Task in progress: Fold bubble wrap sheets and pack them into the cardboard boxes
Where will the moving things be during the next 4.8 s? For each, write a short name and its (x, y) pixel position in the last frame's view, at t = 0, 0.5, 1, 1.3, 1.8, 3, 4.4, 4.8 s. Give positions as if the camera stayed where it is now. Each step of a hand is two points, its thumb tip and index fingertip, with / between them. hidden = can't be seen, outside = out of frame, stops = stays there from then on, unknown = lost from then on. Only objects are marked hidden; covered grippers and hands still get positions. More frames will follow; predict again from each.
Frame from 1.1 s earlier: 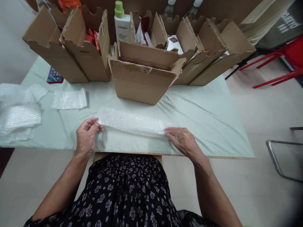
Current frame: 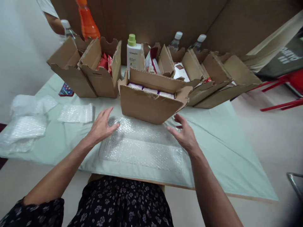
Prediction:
large bubble wrap sheet: (142, 146) (142, 146) (142, 143) (142, 141) (141, 141) (145, 145) (148, 148) (130, 143)
cardboard box with white and purple packs: (151, 99) (145, 95) (141, 95) stops
left hand: (118, 124)/(114, 108) (123, 113)/(121, 100) (131, 138)/(134, 126) (125, 143)/(123, 129) (131, 138)/(129, 125) (109, 142)/(109, 141) (146, 153)/(147, 148) (118, 140)/(120, 133)
right hand: (167, 125)/(172, 115) (155, 113)/(157, 106) (159, 134)/(157, 126) (157, 145)/(162, 134) (150, 137)/(153, 126) (184, 164)/(183, 156) (167, 156)/(170, 143) (132, 138)/(132, 132)

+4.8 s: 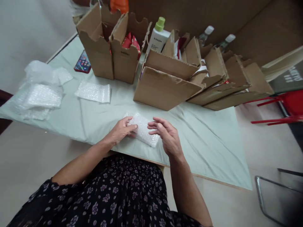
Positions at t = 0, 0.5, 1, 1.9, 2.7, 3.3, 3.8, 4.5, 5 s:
large bubble wrap sheet: (143, 129) (140, 128) (141, 131) (195, 58) (168, 78) (168, 79) (166, 84) (159, 45) (159, 45)
cardboard box with white and purple packs: (167, 84) (167, 84) (167, 84) (167, 84) (167, 84) (167, 84) (167, 84) (167, 84) (172, 94)
left hand: (137, 124)/(136, 119) (124, 125)/(124, 115) (126, 124)/(124, 120) (175, 27)/(174, 3) (162, 63)/(161, 67) (154, 65)/(153, 72) (157, 75)/(158, 77) (159, 55)/(154, 55) (154, 98)/(141, 84)
right hand: (157, 123)/(153, 119) (149, 137)/(147, 134) (153, 132)/(156, 126) (252, 59)/outside (190, 73)/(194, 75) (190, 78)/(187, 78) (190, 86)/(185, 86) (212, 87)/(209, 87) (182, 106)/(187, 93)

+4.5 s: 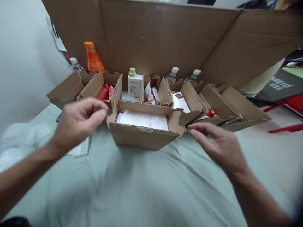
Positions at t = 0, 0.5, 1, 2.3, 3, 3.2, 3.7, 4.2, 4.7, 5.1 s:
cardboard box with white and purple packs: (143, 129) (144, 144) (144, 168) (116, 133) (127, 103) (121, 96) stops
cardboard box with red snack bags: (102, 93) (102, 93) (102, 93) (102, 93) (102, 93) (102, 93) (96, 102) (136, 188) (144, 145) (140, 135)
left hand: (112, 112)/(112, 109) (123, 151)/(111, 133) (114, 174)/(96, 142) (128, 177)/(119, 158) (133, 134)/(128, 115) (115, 145)/(115, 130) (81, 149)/(80, 137) (84, 180)/(87, 155) (115, 155)/(115, 140) (106, 149)/(104, 133)
right hand: (185, 129)/(183, 127) (158, 157)/(163, 136) (163, 169)/(166, 145) (143, 131)/(139, 122) (142, 138)/(138, 133) (131, 133)/(128, 127) (103, 112)/(102, 115) (191, 188)/(187, 165) (157, 163)/(159, 158) (158, 155)/(161, 146)

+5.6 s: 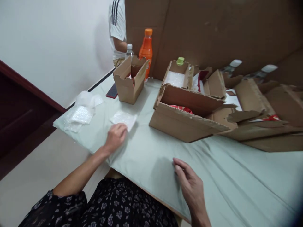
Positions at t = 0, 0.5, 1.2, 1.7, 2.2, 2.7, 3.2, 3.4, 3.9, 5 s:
small bubble wrap sheet: (124, 120) (156, 153) (166, 162) (164, 164) (164, 160) (158, 163) (157, 158) (154, 156) (158, 169) (155, 167)
left hand: (125, 132)/(129, 132) (147, 174)/(158, 174) (142, 151)/(145, 149) (147, 147)/(149, 148) (143, 145)/(145, 145) (137, 143)/(141, 141) (138, 149)/(141, 148) (137, 151)/(138, 151) (130, 159)/(135, 161) (139, 147)/(143, 142)
right hand: (176, 165)/(173, 160) (170, 168)/(163, 155) (199, 184)/(191, 179) (190, 172)/(185, 170) (198, 170)/(195, 171) (191, 176)/(190, 179) (174, 178)/(181, 159) (169, 177)/(166, 168) (192, 203)/(180, 196) (185, 166)/(184, 161)

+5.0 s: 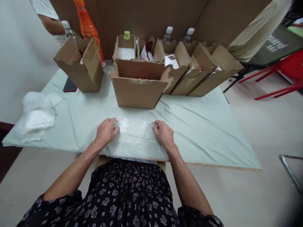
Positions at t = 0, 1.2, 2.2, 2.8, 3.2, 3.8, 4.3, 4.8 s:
small bubble wrap sheet: (135, 137) (139, 132) (136, 131) (137, 131) (137, 131) (137, 131) (133, 135) (128, 128)
left hand: (116, 127)/(118, 121) (130, 127)/(127, 115) (124, 151)/(126, 135) (116, 133)/(117, 134) (117, 128)/(116, 124) (116, 130)/(115, 132) (127, 120)/(130, 114) (126, 145)/(127, 136)
right hand: (155, 126)/(154, 123) (155, 126)/(161, 118) (159, 149)/(154, 143) (162, 146)/(160, 135) (157, 136)/(159, 129) (154, 128)/(154, 129) (141, 148)/(140, 138) (139, 140)/(137, 138)

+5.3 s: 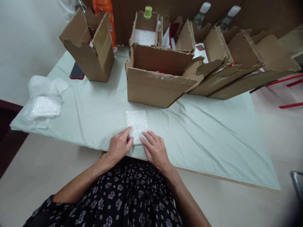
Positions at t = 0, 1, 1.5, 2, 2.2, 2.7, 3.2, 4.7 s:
small bubble wrap sheet: (137, 126) (136, 131) (135, 127) (143, 137) (148, 136) hidden hidden (181, 104)
cardboard box with red snack bags: (159, 78) (159, 78) (159, 78) (159, 78) (159, 78) (159, 78) (166, 73) (159, 105)
left hand: (130, 137)/(132, 128) (131, 139)/(133, 135) (127, 131)/(126, 124) (139, 139)/(141, 133) (144, 139)/(150, 135) (152, 80)/(161, 70) (149, 80)/(158, 79) (137, 124)/(131, 110)
right hand: (146, 145)/(139, 139) (139, 139)/(136, 135) (141, 131)/(138, 128) (143, 141)/(145, 125) (150, 138)/(149, 135) unknown

